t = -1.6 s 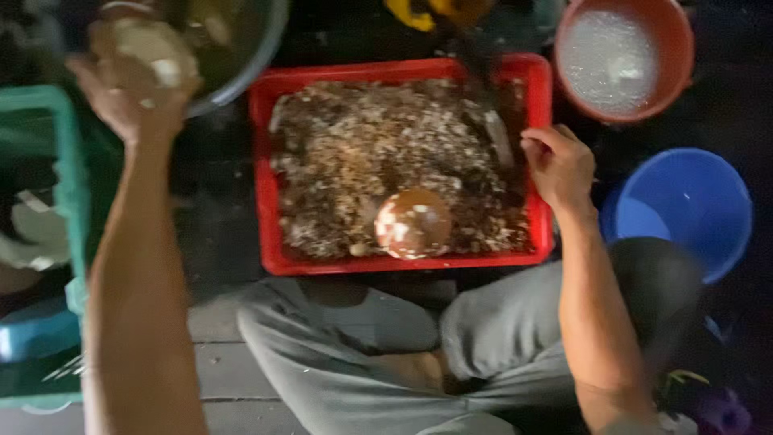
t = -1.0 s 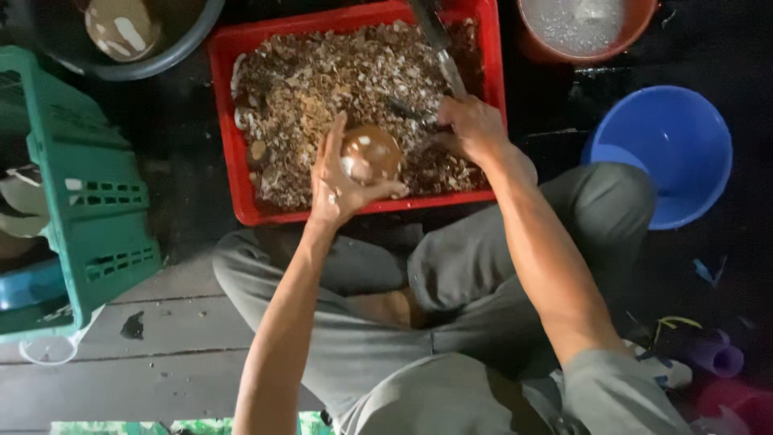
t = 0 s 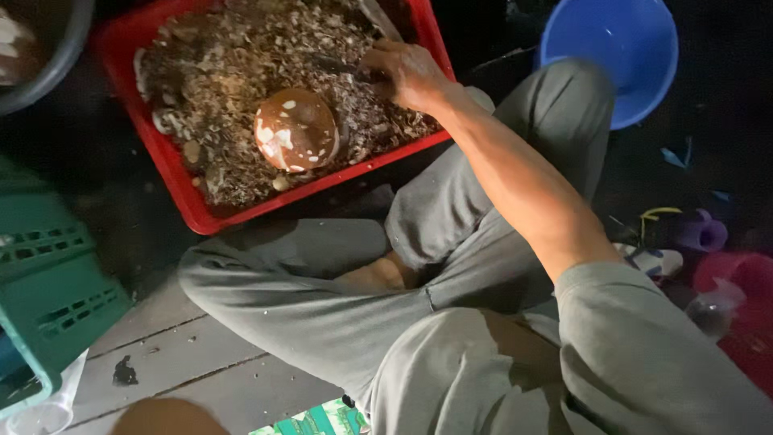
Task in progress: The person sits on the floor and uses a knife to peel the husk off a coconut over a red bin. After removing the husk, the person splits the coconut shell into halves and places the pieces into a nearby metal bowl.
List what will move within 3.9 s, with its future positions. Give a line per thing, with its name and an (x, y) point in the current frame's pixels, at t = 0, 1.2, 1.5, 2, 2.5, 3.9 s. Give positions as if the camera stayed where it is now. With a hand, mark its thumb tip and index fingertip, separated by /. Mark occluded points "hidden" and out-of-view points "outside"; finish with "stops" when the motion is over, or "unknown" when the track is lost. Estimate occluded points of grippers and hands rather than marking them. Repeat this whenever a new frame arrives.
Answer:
round brown coconut with white flesh: (296, 129) (300, 128) (294, 129) (304, 128) (297, 139) (309, 138)
small dark peeling knife: (350, 70) (305, 101) (267, 112) (268, 91) (250, 120) (283, 103)
left hand: (289, 190)/(206, 195) (338, 152)/(261, 95) (317, 141)/(275, 96) (337, 143)/(270, 111) (327, 137)/(281, 104) (283, 134)/(277, 111)
right hand: (373, 88)/(370, 68) (326, 108)/(316, 95) (295, 122)/(298, 120) (282, 110)/(296, 117) (282, 126)/(279, 116) (295, 124)/(295, 119)

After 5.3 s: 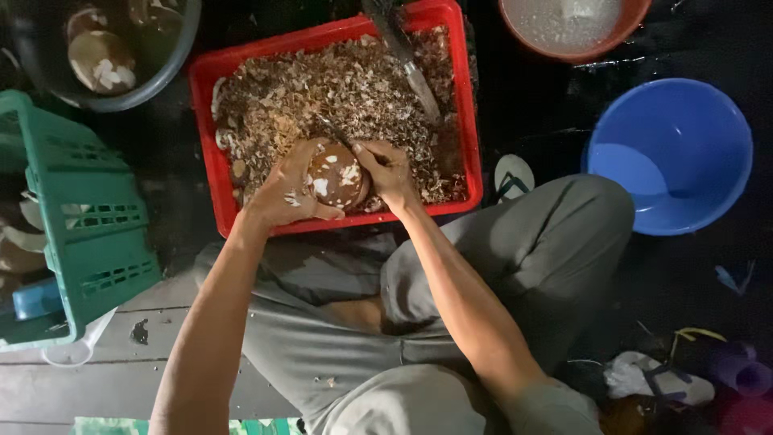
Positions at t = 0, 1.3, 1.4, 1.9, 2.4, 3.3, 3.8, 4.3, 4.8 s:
round brown coconut with white flesh: (336, 176) (324, 155) (339, 149) (332, 144) (335, 147) (324, 151) (337, 147) (334, 148) (329, 153)
small dark peeling knife: (343, 139) (295, 158) (307, 120) (318, 108) (352, 111) (358, 124) (300, 120) (314, 115) (299, 124)
left hand: (343, 221)/(322, 138) (369, 164)/(331, 120) (369, 161)/(334, 121) (366, 164)/(334, 120) (353, 157)/(335, 123) (356, 166)/(292, 132) (365, 167)/(303, 127) (362, 171)/(315, 130) (358, 166)/(319, 131)
right hand: (360, 152)/(352, 146) (318, 145)/(320, 141) (317, 129)/(322, 132) (345, 127)/(350, 125) (361, 131)/(361, 117) (378, 140)/(373, 132) (312, 136)/(319, 136) (323, 134)/(330, 140) (311, 142)/(318, 140)

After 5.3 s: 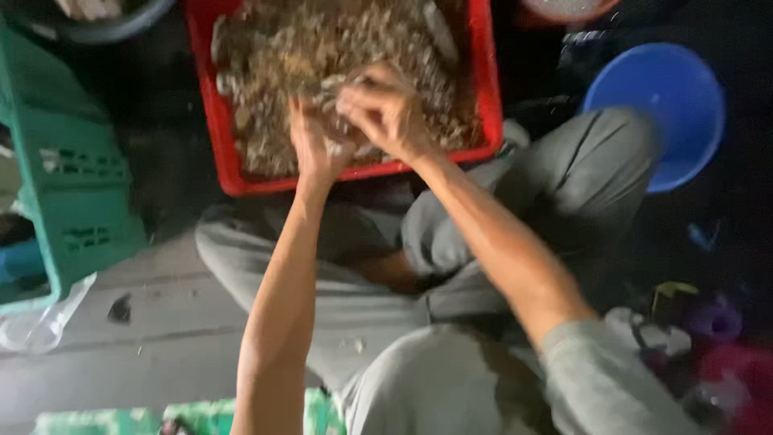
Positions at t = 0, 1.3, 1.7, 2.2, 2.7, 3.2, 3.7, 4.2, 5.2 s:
round brown coconut with white flesh: (338, 115) (343, 119) (352, 121) (346, 120) (353, 112) (358, 112) (357, 120) (352, 119) (355, 109)
small dark peeling knife: (321, 92) (317, 82) (334, 83) (368, 93) (348, 81) (351, 75) (374, 87) (367, 89) (348, 62)
left hand: (370, 125)/(316, 81) (381, 140)/(350, 103) (386, 139)/(343, 90) (375, 135)/(336, 94) (376, 143)/(329, 72) (377, 135)/(327, 79) (381, 137)/(325, 83) (377, 134)/(317, 80) (385, 143)/(336, 80)
right hand: (347, 107)/(347, 102) (346, 101)/(346, 91) (353, 101)/(353, 102) (366, 105)/(361, 94) (374, 100)/(370, 98) (356, 95)/(356, 91) (368, 97)/(362, 90) (373, 95)/(369, 77) (356, 90)/(354, 84)

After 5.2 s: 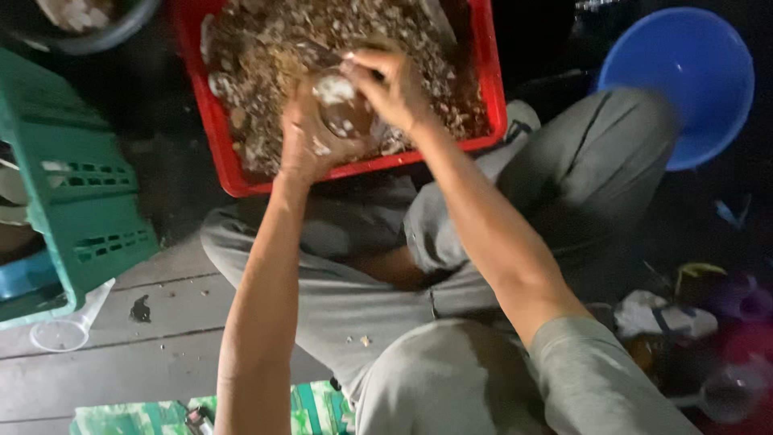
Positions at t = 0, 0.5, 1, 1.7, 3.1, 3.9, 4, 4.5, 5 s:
round brown coconut with white flesh: (343, 104) (329, 90) (339, 113) (342, 103) (342, 100) (344, 106) stops
small dark peeling knife: (331, 56) (310, 65) (358, 67) (315, 68) (382, 44) (333, 87) (357, 71) (307, 103) (322, 73)
left hand: (376, 137)/(321, 75) (368, 129)/(317, 78) (371, 151)/(296, 72) (372, 128)/(306, 85) (372, 130)/(295, 67) (377, 129)/(322, 85) (376, 126)/(298, 82) (377, 136)/(309, 76) (378, 135)/(305, 77)
right hand: (341, 84)/(340, 78) (346, 93)/(346, 81) (375, 87)/(366, 82) (325, 93)/(330, 89) (394, 75)/(406, 89) (365, 91)/(359, 85) (373, 87)/(368, 81) (342, 97)/(341, 95) (339, 87)/(345, 85)

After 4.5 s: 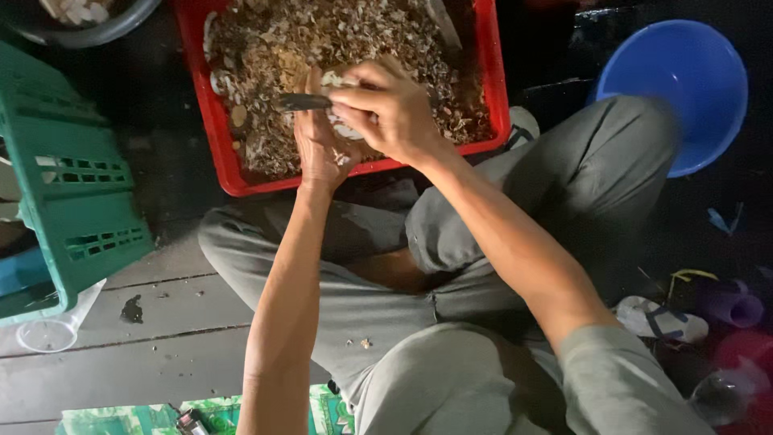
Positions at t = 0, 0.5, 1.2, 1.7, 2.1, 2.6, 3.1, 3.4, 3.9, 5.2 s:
small dark peeling knife: (314, 101) (330, 72) (334, 64) (346, 68) (321, 96) (308, 117) (305, 122) (317, 95) (346, 81) (338, 76)
left hand: (382, 137)/(316, 75) (383, 136)/(312, 76) (368, 116)/(310, 71) (382, 124)/(304, 82) (381, 126)/(334, 74) (339, 108)/(340, 84) (377, 129)/(327, 80) (382, 131)/(338, 89) (381, 130)/(329, 85) (362, 120)/(328, 80)
right hand: (349, 97)/(348, 95) (346, 86)/(352, 85) (350, 90)/(352, 87) (372, 88)/(367, 78) (346, 97)/(348, 93) (342, 100)/(352, 103) (339, 102)/(343, 95) (358, 94)/(357, 94) (374, 99)/(370, 86) (363, 84)/(361, 79)

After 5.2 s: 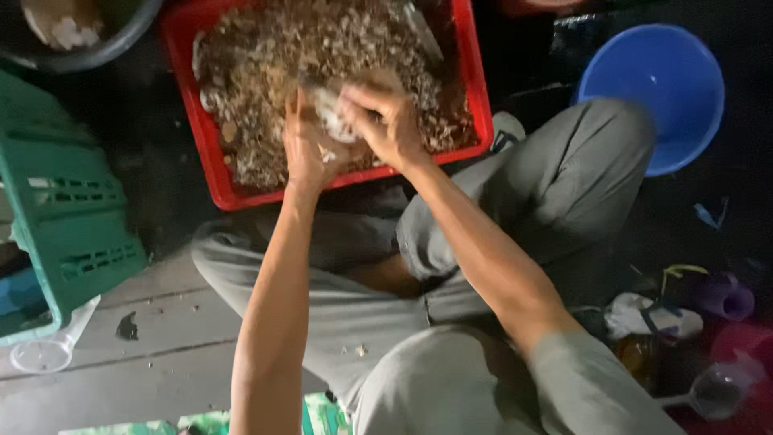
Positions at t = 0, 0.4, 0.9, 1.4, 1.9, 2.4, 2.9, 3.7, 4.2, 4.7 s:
round brown coconut with white flesh: (337, 114) (341, 115) (338, 114) (344, 117) (353, 108) (344, 116) (341, 121) (332, 102) (342, 120) (343, 113)
small dark peeling knife: (324, 87) (350, 80) (344, 75) (355, 80) (352, 79) (345, 65) (338, 72) (294, 112) (319, 94) (344, 70)
left hand: (349, 129)/(315, 91) (358, 135)/(305, 88) (361, 138)/(304, 89) (369, 144)/(307, 89) (372, 131)/(334, 77) (367, 134)/(322, 83) (327, 120)/(316, 81) (364, 122)/(329, 91) (354, 131)/(315, 95) (369, 130)/(322, 88)
right hand: (349, 94)/(347, 89) (353, 94)/(347, 86) (351, 87)/(349, 77) (361, 89)/(358, 75) (371, 98)/(368, 93) (368, 88)/(362, 77) (362, 96)/(342, 79) (334, 111)/(336, 106) (352, 95)/(349, 84) (364, 93)/(360, 86)

